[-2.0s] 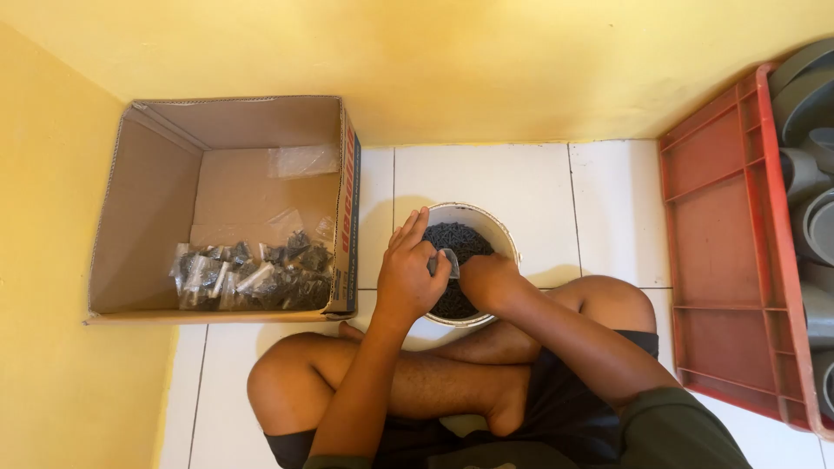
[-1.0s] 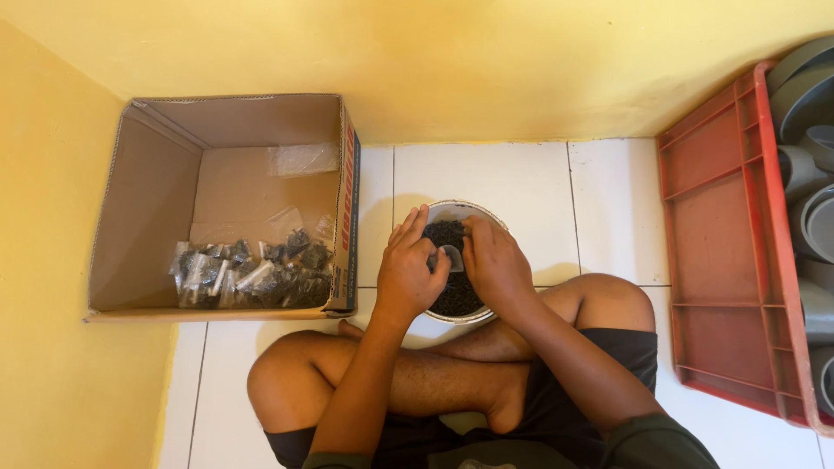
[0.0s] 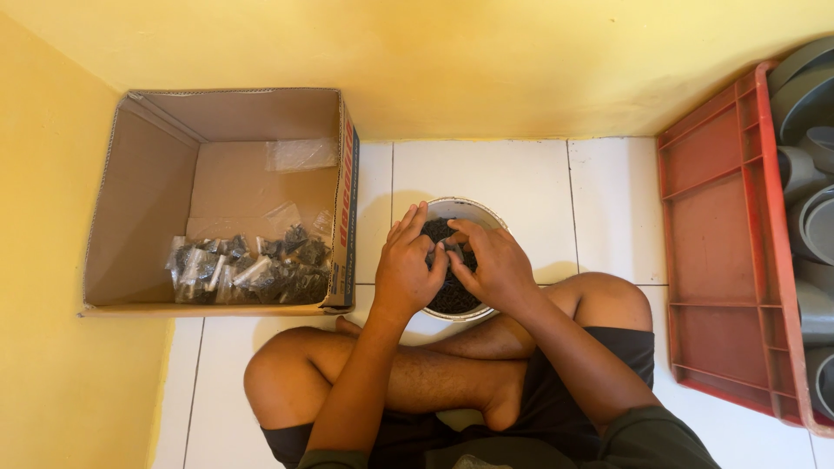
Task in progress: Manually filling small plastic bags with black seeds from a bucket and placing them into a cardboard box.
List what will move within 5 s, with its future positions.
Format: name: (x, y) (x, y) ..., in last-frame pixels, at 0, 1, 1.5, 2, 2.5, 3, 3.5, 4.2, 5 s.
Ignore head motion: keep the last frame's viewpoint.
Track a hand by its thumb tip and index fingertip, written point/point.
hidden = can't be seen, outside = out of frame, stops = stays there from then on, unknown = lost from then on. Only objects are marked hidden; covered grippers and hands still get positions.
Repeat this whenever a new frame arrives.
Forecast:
right hand: (450, 256)/(451, 222) (472, 266)/(474, 263) (474, 276)/(482, 282) (476, 280)/(484, 287) (472, 279)/(479, 284) (476, 283)/(483, 288) (472, 270)/(475, 276) stops

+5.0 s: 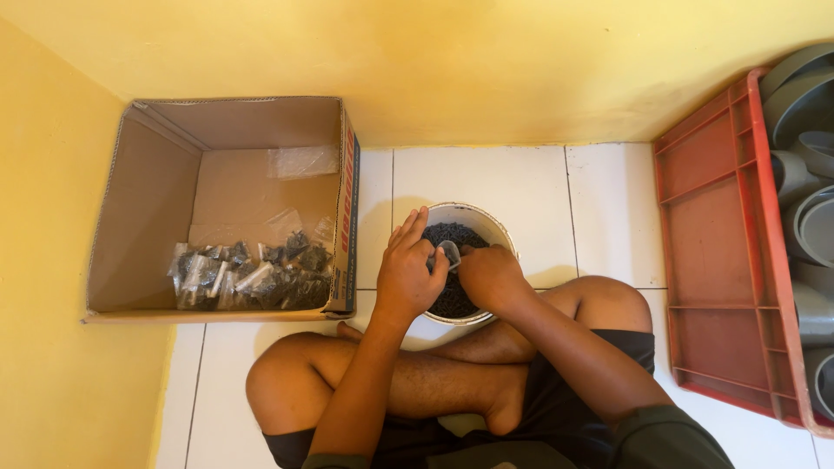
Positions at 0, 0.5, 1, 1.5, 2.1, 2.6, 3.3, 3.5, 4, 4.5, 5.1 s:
right hand: (474, 275)/(475, 274) (466, 248)/(462, 231) (458, 257)/(458, 250) (455, 255)/(455, 234) (458, 256)/(455, 249) (455, 248)/(443, 244) (440, 254)/(439, 250) (442, 254)/(440, 251) (444, 249)/(438, 246) (448, 234)/(444, 227) (461, 269)/(458, 254)

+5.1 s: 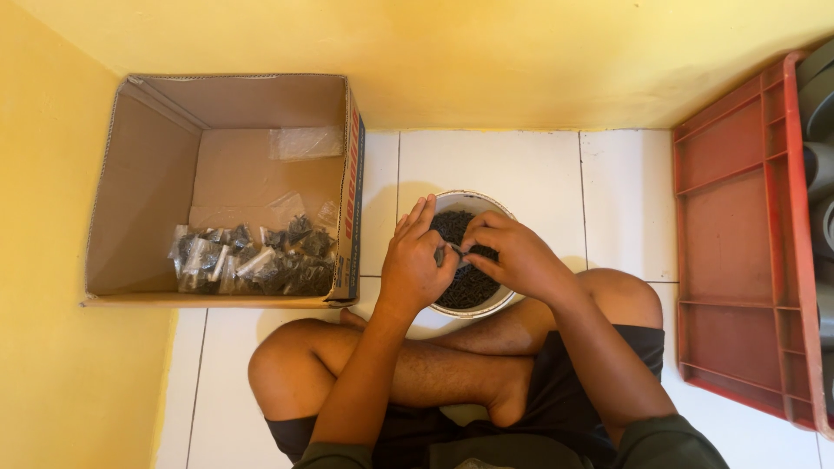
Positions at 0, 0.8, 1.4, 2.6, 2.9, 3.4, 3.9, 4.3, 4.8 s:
right hand: (468, 264)/(465, 248) (468, 251)/(461, 240) (465, 238)/(457, 230) (461, 243)/(461, 242) (458, 241)/(457, 238) (451, 238)/(444, 236) (439, 227)/(433, 219) (442, 232)/(449, 226) (464, 253)/(460, 239)

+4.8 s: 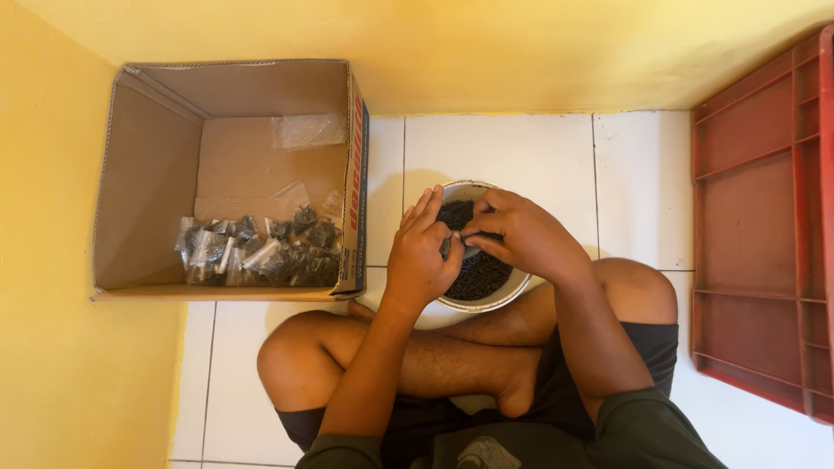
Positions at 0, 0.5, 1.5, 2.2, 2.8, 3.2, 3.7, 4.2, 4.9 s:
right hand: (470, 247)/(467, 233) (479, 234)/(471, 221) (481, 247)/(474, 244) (477, 248)/(465, 237) (473, 237)/(464, 237) (452, 213)/(447, 206) (467, 227)/(471, 221) (470, 225)/(473, 224) (465, 229)/(453, 222)

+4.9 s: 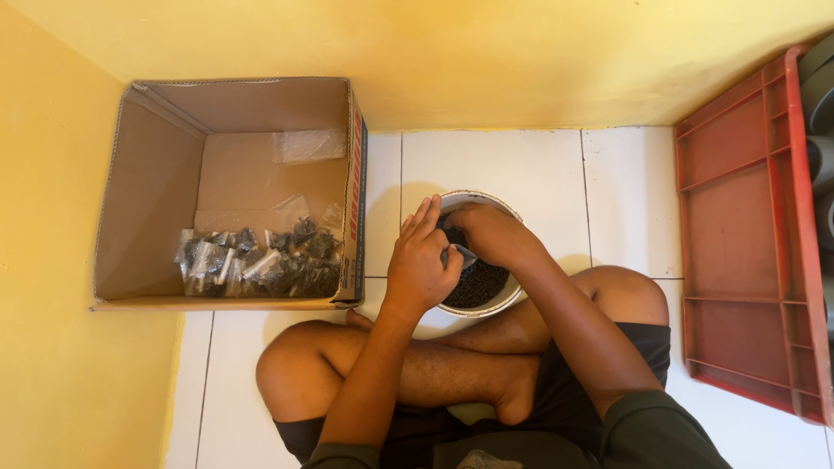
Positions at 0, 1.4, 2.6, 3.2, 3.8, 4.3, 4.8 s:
left hand: (451, 247)/(441, 254) (450, 249)/(440, 254) (452, 249)/(441, 252) (453, 244)/(441, 249) (452, 240)/(441, 248) (452, 240)/(441, 248) (457, 248)/(449, 232)
right hand: (463, 234)/(451, 228) (468, 249)/(461, 246) (449, 231)/(450, 221) (466, 252)/(467, 243) (465, 255)/(467, 248) (463, 252)/(470, 236) (465, 244)/(464, 231)

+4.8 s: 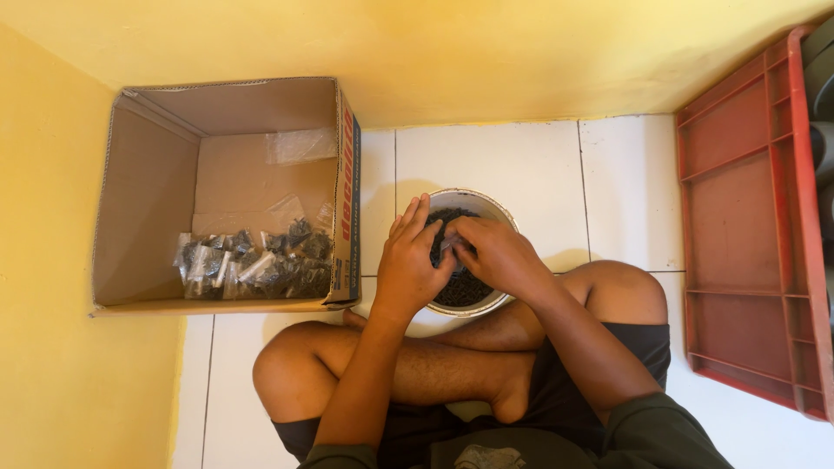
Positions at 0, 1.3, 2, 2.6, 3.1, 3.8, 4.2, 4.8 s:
left hand: (448, 250)/(439, 235) (442, 251)/(432, 254) stops
right hand: (456, 246)/(454, 234) (474, 263)/(476, 268) (470, 262)/(475, 267) (470, 261)/(475, 265) (471, 254)/(469, 257) (456, 247)/(452, 241) (474, 259)/(477, 262) (475, 257)/(478, 261)

